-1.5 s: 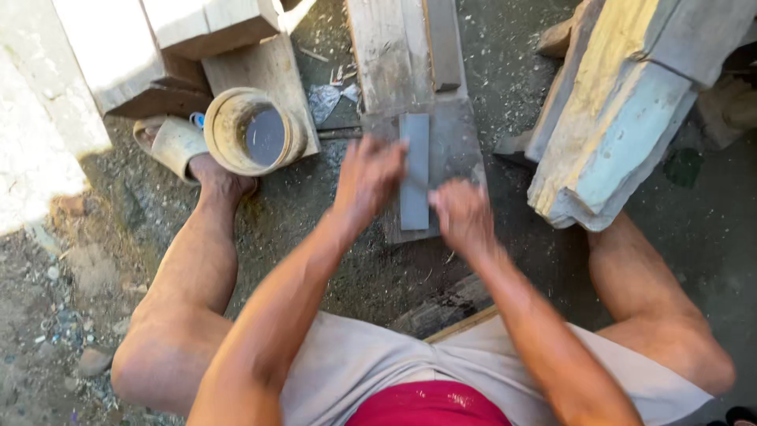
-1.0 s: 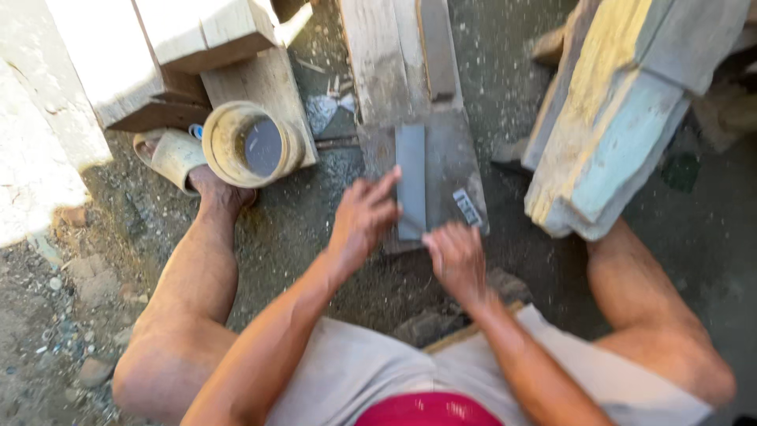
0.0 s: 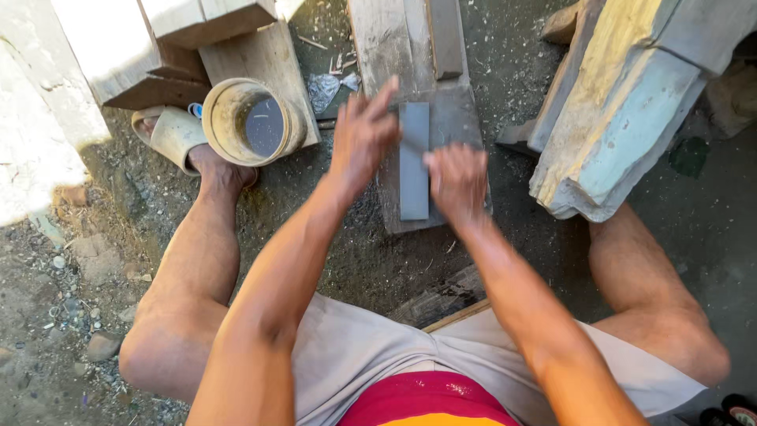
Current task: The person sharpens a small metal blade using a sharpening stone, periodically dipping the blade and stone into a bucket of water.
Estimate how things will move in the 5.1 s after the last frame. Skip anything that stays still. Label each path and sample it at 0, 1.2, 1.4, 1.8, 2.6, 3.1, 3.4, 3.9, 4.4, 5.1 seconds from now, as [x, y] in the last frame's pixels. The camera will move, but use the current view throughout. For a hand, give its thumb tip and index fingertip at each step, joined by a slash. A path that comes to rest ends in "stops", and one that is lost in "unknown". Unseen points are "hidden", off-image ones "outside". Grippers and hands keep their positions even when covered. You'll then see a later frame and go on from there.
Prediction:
small slotted metal blade: [413, 143] [401, 284] [399, 296] [420, 211] [420, 206] [412, 202] [409, 158] [422, 196] [418, 203] [440, 85]
left hand: [392, 157]/[391, 155] [382, 283]/[379, 277] [378, 287]/[384, 274] [395, 216]/[397, 208] [407, 170]/[392, 175] [393, 166]/[383, 172] [385, 157]/[378, 164] [405, 169]/[391, 177] [398, 168]/[389, 177] [409, 85]/[397, 84]
right hand: [429, 179]/[434, 183] [424, 320]/[418, 306] [414, 321]/[411, 311] [445, 221]/[441, 219] [434, 183]/[439, 191] [427, 173]/[433, 181] [423, 154]/[436, 166] [438, 180]/[441, 186] [430, 175]/[434, 185] [460, 98]/[458, 106]

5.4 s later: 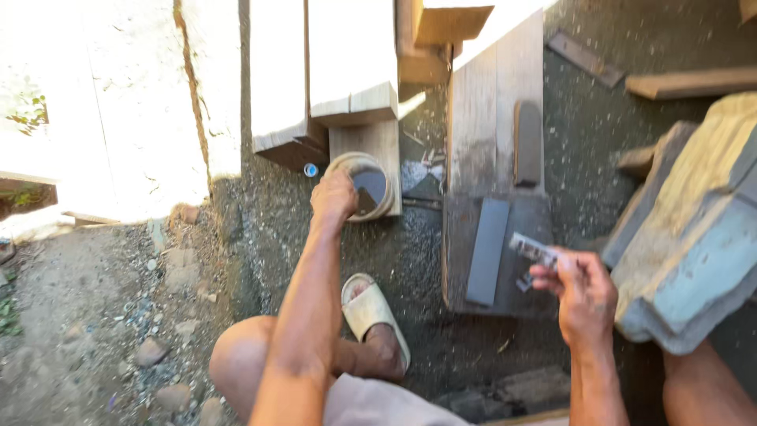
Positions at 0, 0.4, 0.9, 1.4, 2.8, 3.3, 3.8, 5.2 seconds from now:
small slotted metal blade: [535, 251] [515, 277] [505, 243] [512, 272] [403, 204] [420, 221] [454, 273] [484, 194]
gray rectangular sharpening stone: [487, 251] [487, 251] [487, 251] [487, 251] [506, 248] [483, 230] [479, 238] [479, 238]
left hand: [351, 179]/[362, 169] [366, 192]/[366, 189] [495, 258]/[497, 248] [502, 284]/[516, 252] [411, 214]/[414, 193] [391, 212]/[407, 212] [431, 253]/[439, 255] [463, 196]/[462, 220]
right hand: [564, 262]/[554, 259] [530, 277]/[530, 274] [495, 245]/[504, 241] [531, 272]/[535, 266] [484, 272]/[519, 259] [460, 256]/[496, 246] [507, 295]/[515, 287] [499, 225]/[497, 223]

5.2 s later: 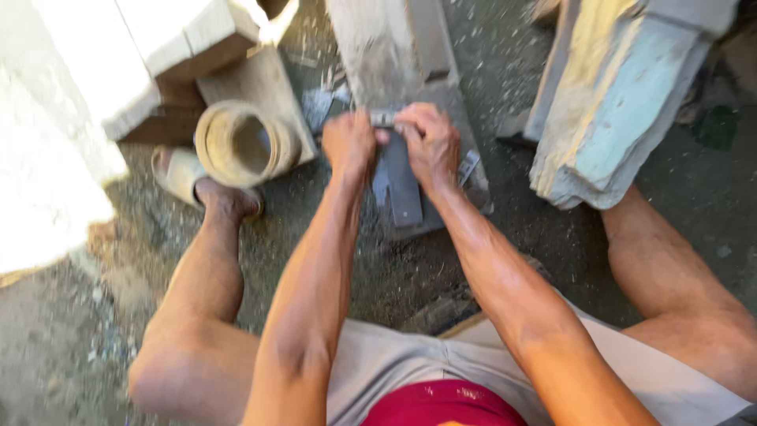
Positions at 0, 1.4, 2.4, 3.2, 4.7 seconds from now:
small slotted metal blade: [383, 120] [387, 146] [326, 215] [347, 237] hidden
small slotted metal blade: [467, 167] hidden hidden [467, 56] [355, 141]
left hand: [365, 130]/[375, 155] [371, 145]/[381, 163] [300, 206]/[315, 218] [343, 235]/[335, 243] [329, 244]/[322, 246]
right hand: [408, 150]/[405, 148] [414, 160]/[411, 158] [476, 80]/[480, 82] [461, 73]/[468, 65] [364, 136]/[363, 126]

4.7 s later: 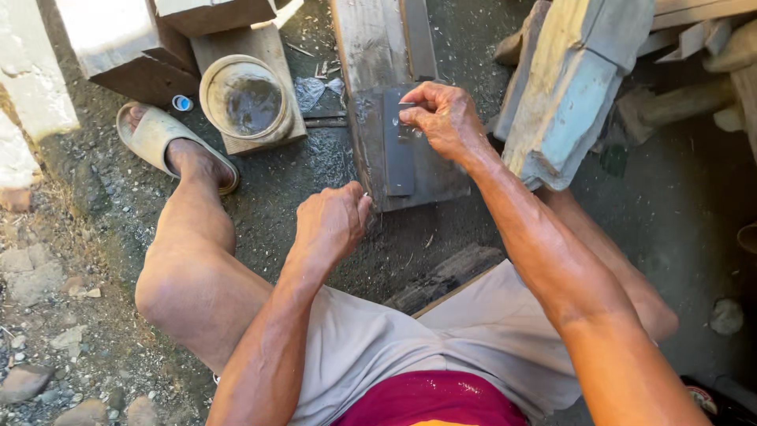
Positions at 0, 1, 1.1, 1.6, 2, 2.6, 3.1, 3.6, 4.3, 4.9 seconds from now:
small slotted metal blade: hidden [412, 165] [413, 166] [413, 147] [404, 150] [403, 121] [406, 101] [417, 136] [417, 177] [416, 153]
small slotted metal blade: [408, 108] [489, 160] stops
left hand: [367, 197]/[355, 202] [392, 164]/[397, 175] [390, 153]/[396, 164] [395, 130]/[402, 147] [386, 138]/[393, 156] [386, 135]/[392, 154] [387, 101]/[393, 118] [409, 123]/[365, 100] [408, 153]/[362, 126] [411, 132]/[365, 104]
right hand: [407, 110]/[407, 102] [430, 181]/[431, 173] [430, 165]/[430, 160] [433, 150]/[429, 146] [425, 158]/[422, 156] [430, 132]/[430, 128] [423, 113]/[422, 110] [423, 154]/[429, 153] [419, 172]/[429, 181] [420, 162]/[429, 169]

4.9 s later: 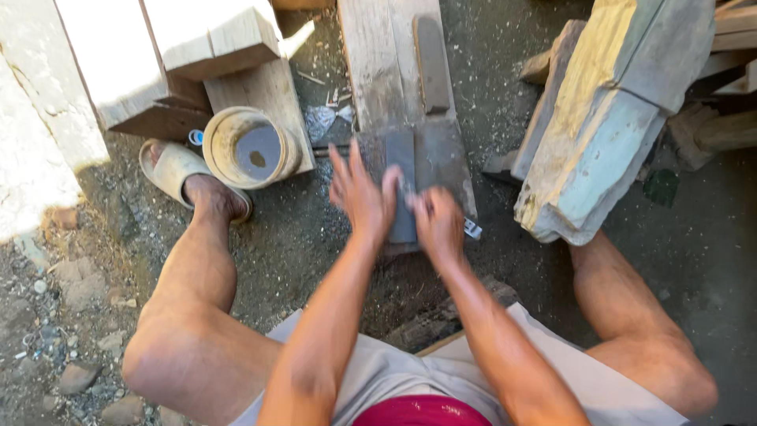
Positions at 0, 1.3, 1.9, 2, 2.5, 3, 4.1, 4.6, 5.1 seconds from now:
small slotted metal blade: [408, 192] [411, 212] [408, 154] [411, 183] [415, 204] [414, 190] [413, 220] [411, 142] [405, 132]
left hand: [402, 168]/[348, 139] [402, 179]/[347, 150] [402, 142]/[343, 115] [404, 157]/[344, 130] [405, 174]/[350, 147] [407, 171]/[357, 143] [389, 212]/[404, 220] [399, 152]/[398, 163] [383, 144]/[389, 164]
right hand: [413, 202]/[424, 208] [415, 214]/[424, 219] [414, 180]/[426, 187] [415, 191]/[426, 199] [417, 204]/[425, 210] [417, 194]/[426, 199] [427, 225]/[433, 217] [429, 170]/[429, 166] [420, 170]/[417, 169]

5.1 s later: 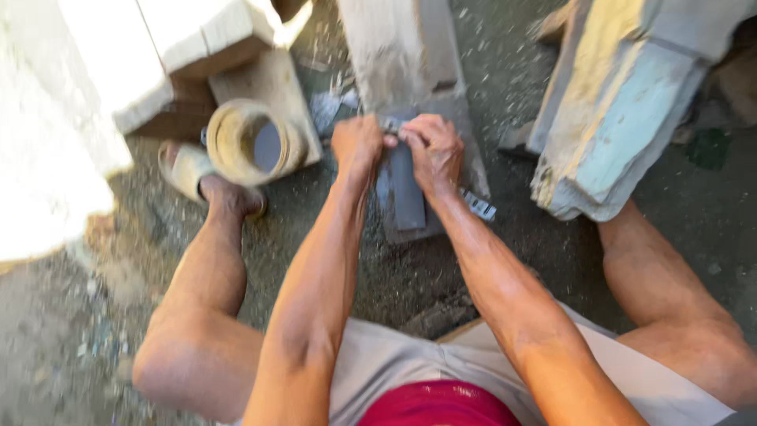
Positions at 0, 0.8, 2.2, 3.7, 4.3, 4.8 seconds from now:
small slotted metal blade: [394, 128] [400, 172] [396, 165] [403, 169] [405, 161] [412, 150]
left hand: [373, 142]/[382, 162] [386, 171]/[390, 189] [382, 166]/[390, 186] [393, 162]/[348, 138] [393, 144]/[345, 124] [398, 136]/[342, 115]
right hand: [411, 165]/[409, 165] [418, 191]/[418, 187] [412, 183]/[411, 180] [414, 191]/[423, 196] [414, 179]/[426, 183] [415, 166]/[428, 170]

